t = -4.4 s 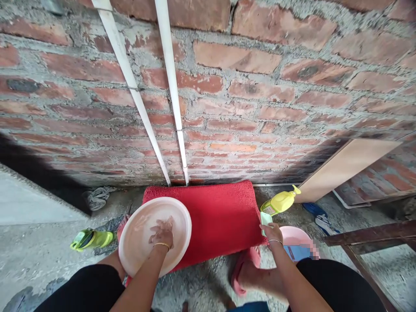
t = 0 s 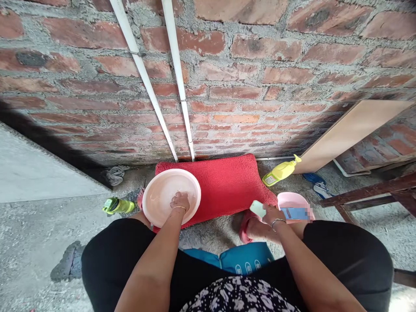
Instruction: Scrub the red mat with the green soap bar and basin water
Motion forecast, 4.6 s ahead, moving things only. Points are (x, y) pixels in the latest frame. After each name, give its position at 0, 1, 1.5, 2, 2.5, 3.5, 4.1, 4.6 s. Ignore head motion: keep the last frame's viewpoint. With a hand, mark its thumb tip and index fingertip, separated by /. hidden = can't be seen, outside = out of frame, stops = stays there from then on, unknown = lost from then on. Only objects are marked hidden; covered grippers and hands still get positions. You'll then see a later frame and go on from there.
pale green soap bar: (258, 209) (263, 207) (249, 209) (231, 202) (260, 198) (240, 188) (220, 177) (206, 168)
left hand: (186, 202)/(186, 195) (186, 200)/(188, 195) (186, 198)/(187, 195) (185, 202)/(183, 192) (188, 210)/(180, 191) stops
right hand: (266, 219)/(261, 210) (270, 214)/(267, 207) (261, 218)/(253, 210) (239, 212)/(235, 204) (257, 205)/(261, 202) (237, 198)/(239, 192) unknown

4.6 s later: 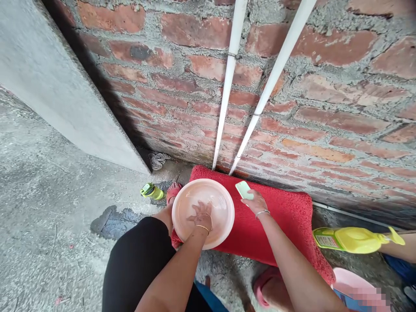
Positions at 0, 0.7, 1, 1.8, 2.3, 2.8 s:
pale green soap bar: (244, 190) (261, 199) (297, 227) (305, 231) (241, 195) (301, 218)
right hand: (243, 199)/(244, 193) (260, 208)/(263, 201) (287, 230)/(293, 226) (299, 236)/(304, 233) (240, 206)/(243, 198) (297, 226)/(302, 223)

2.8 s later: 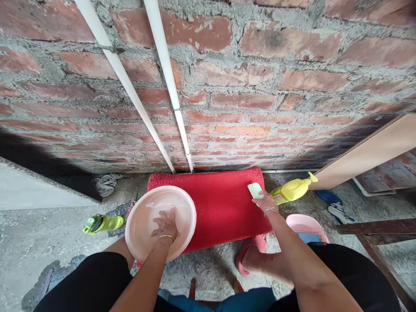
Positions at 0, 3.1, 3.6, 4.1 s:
pale green soap bar: (255, 191) hidden (221, 236) (238, 223)
left hand: (177, 233)/(172, 210) (184, 242)/(188, 232) (184, 248)/(188, 236) (186, 240)/(190, 232)

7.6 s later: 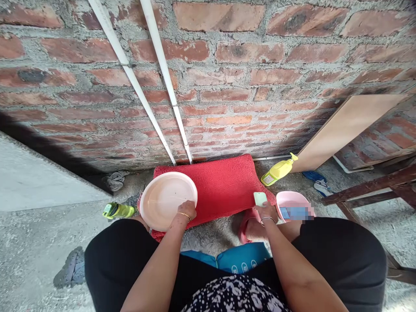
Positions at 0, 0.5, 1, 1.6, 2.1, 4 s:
pale green soap bar: (261, 199) (216, 204) (263, 199) (229, 189) (222, 194) (231, 190)
left hand: (191, 212)/(193, 208) (191, 212)/(193, 208) (192, 212)/(194, 208) (192, 212)/(194, 208) (191, 212)/(194, 207) (182, 210)/(182, 203)
right hand: (256, 206)/(262, 205) (220, 215)/(218, 206) (256, 200)/(257, 202) (224, 200)/(225, 194) (223, 203)/(224, 198) (230, 198)/(231, 194)

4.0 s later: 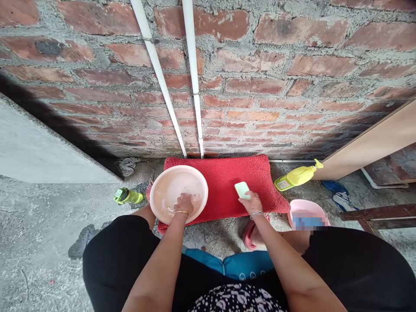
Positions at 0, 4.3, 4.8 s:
pale green soap bar: (242, 191) (240, 200) (226, 189)
left hand: (190, 204)/(191, 197) (190, 202)/(188, 192) (194, 200)/(186, 187)
right hand: (241, 199)/(242, 195) (239, 212)/(242, 203) unknown

